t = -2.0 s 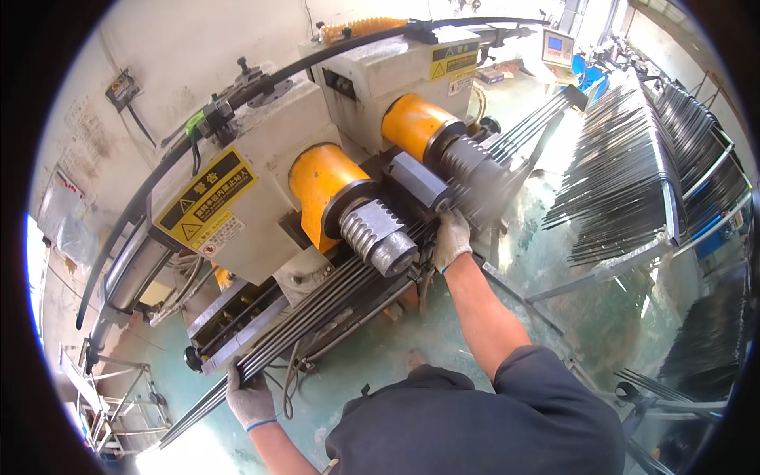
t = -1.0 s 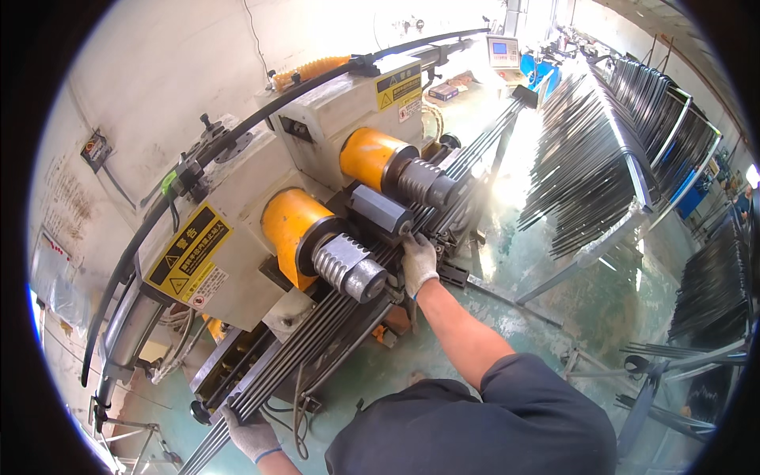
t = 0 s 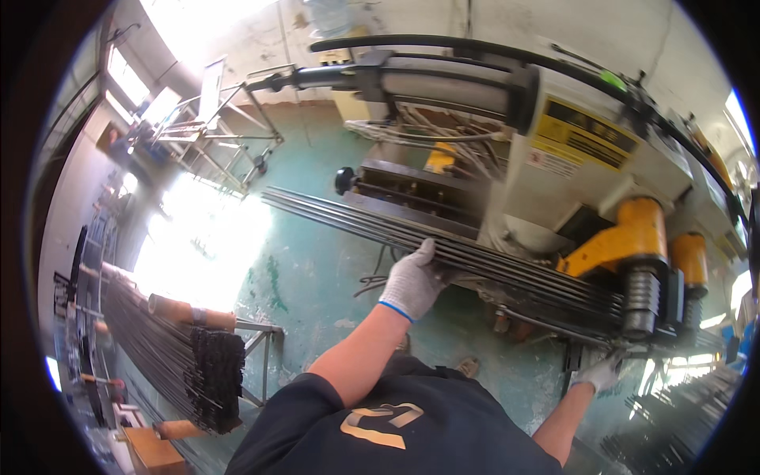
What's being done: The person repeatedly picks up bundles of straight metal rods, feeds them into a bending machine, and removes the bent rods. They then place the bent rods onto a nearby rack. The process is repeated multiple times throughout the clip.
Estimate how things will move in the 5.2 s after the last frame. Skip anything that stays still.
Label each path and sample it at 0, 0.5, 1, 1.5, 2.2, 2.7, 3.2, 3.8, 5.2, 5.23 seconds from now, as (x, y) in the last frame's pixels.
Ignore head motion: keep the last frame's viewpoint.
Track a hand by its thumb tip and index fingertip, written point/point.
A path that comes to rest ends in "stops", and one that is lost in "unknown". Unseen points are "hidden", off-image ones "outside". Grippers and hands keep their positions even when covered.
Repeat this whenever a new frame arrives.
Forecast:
bundle of dark metal rods: (588, 300) (542, 284) (568, 296) (586, 310) (540, 316) (607, 296) (623, 296) (638, 305) (656, 325) (656, 325)
left hand: (427, 238)/(444, 239) (283, 197)/(292, 194) (272, 198)/(275, 188) (251, 202)/(273, 196) (407, 291)/(415, 289) (438, 275)/(447, 277) (426, 239)/(444, 230) (429, 103)/(433, 107) (728, 146)/(719, 120) (727, 147)/(718, 120)
right hand: (623, 353)/(624, 353) (524, 393)/(517, 396) (516, 402)/(518, 405) (513, 385)/(516, 390) (561, 364)/(560, 365) (601, 364)/(600, 359) (659, 314)/(650, 303) (662, 305)/(653, 298) (659, 296)/(662, 287) (660, 297)/(662, 288)

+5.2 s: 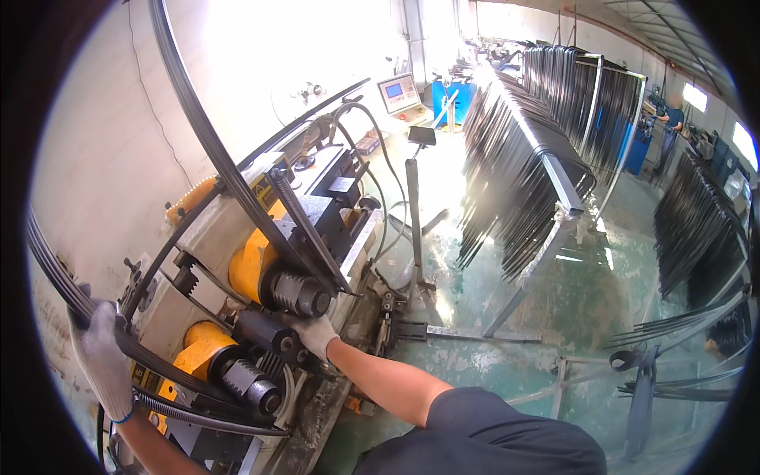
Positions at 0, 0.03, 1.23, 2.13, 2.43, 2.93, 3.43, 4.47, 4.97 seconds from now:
bundle of dark metal rods: (285, 356) (285, 356) (287, 367) (280, 364) (281, 358) (315, 369) (296, 426) outside hidden
left hand: (100, 306)/(95, 292) (101, 307)/(95, 292) (101, 325)/(104, 318) (116, 345)/(105, 328) (119, 338)/(113, 324) (126, 389)/(131, 375) unknown
right hand: (284, 321)/(282, 309) (284, 320)/(282, 309) (289, 328)/(285, 318) (294, 327)/(295, 323) (295, 326)/(297, 317) (341, 334)/(332, 317) (279, 375)/(268, 359) outside unknown

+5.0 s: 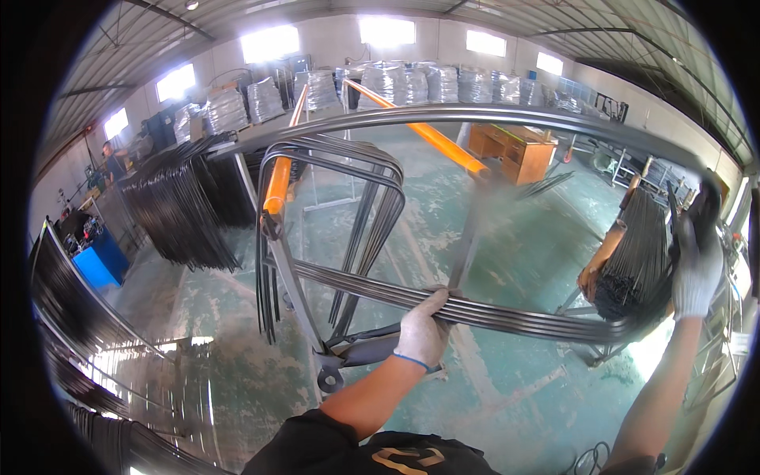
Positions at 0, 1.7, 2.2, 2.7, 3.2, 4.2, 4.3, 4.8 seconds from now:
left hand: (442, 293)/(445, 289) (447, 357)/(457, 360) (518, 373)/(519, 376) (556, 310)/(555, 312) (554, 283)/(555, 287) (627, 230)/(627, 229) stops
right hand: (686, 222)/(689, 220) outside/(637, 441) (654, 359)/(651, 354) (624, 248)/(619, 249) (650, 224)/(644, 218) (648, 292)/(656, 299) (648, 291)/(653, 298) (647, 287)/(649, 296)

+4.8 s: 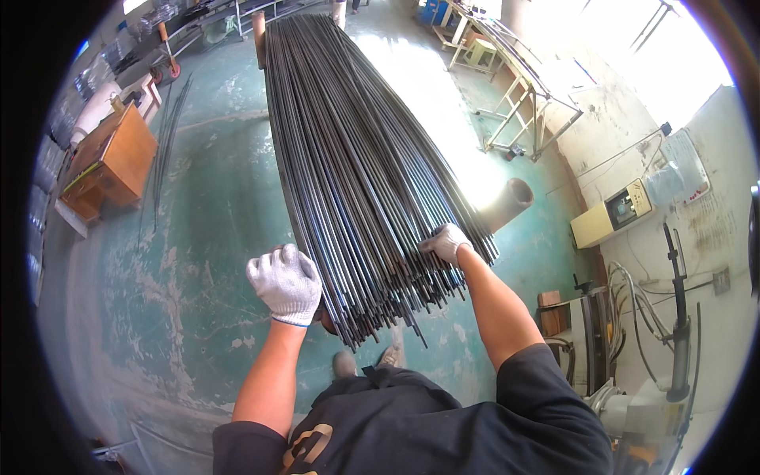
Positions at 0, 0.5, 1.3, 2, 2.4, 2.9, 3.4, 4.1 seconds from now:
bundle of dark metal rods: (370, 148) (391, 156) (410, 281) (541, 454) (588, 474) outside outside (603, 474)
left hand: (297, 255)/(293, 253) (311, 262)/(307, 255) (435, 307)/(436, 311) (569, 392)/(569, 391) (637, 392)/(640, 390) (633, 373)/(627, 379) (633, 394)/(630, 398) (637, 372)/(636, 376)
right hand: (420, 246)/(434, 244) (431, 264)/(443, 292) (461, 474)/outside outside outside outside outside outside

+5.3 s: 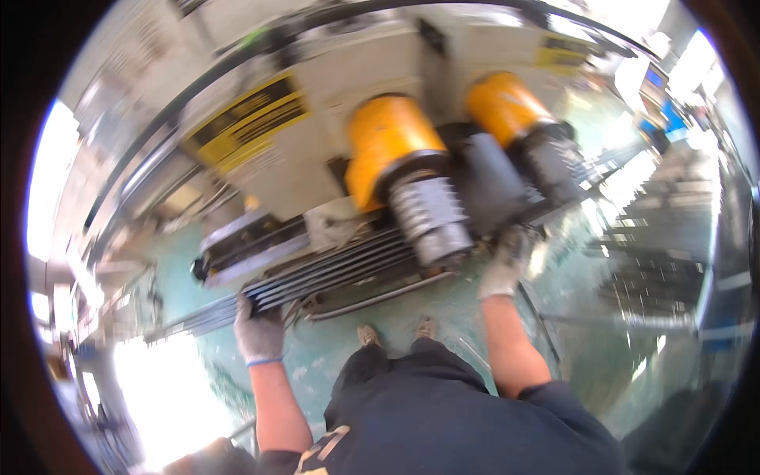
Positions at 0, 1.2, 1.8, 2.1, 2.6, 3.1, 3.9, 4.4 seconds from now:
bundle of dark metal rods: (404, 247) (335, 268) (386, 248) (444, 243) (454, 279) (439, 266) (470, 214) (487, 216)
left hand: (238, 294)/(251, 282) (150, 338)/(155, 327) (143, 338)/(148, 325) (139, 339)/(149, 326) (279, 333)/(276, 330) (298, 320)/(295, 310) (216, 316)/(229, 297) (97, 290)/(112, 253)
right hand: (506, 234)/(514, 228) (449, 321)/(447, 332) (438, 340)/(438, 349) (429, 337)/(429, 345) (480, 300)/(482, 306) (476, 296)/(476, 302) (522, 219)/(516, 210) (528, 184)/(515, 181)

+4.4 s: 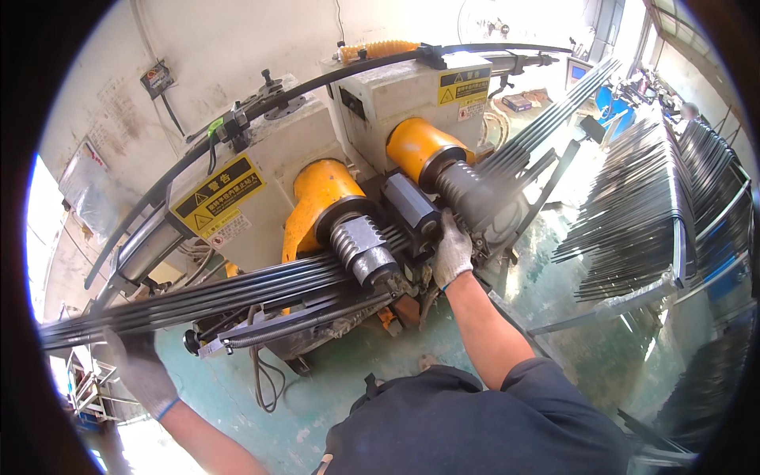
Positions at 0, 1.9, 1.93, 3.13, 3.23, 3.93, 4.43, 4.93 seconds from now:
bundle of dark metal rods: (401, 240) (412, 240) (411, 240) (409, 239) (410, 241) (411, 238) (461, 321) (467, 432)
left hand: (104, 330)/(116, 305) (295, 76)/(272, 74) (294, 73)/(272, 73) (256, 98)/(235, 81) (252, 98)/(232, 83) (244, 103)/(227, 96) (194, 389)/(162, 331) unknown
right hand: (447, 208)/(438, 209) (431, 205)/(434, 198) (431, 205)/(433, 199) (427, 217)/(424, 213) (427, 216)/(425, 211) (425, 221)/(426, 209) (471, 257)/(457, 256) (393, 345)/(383, 340)

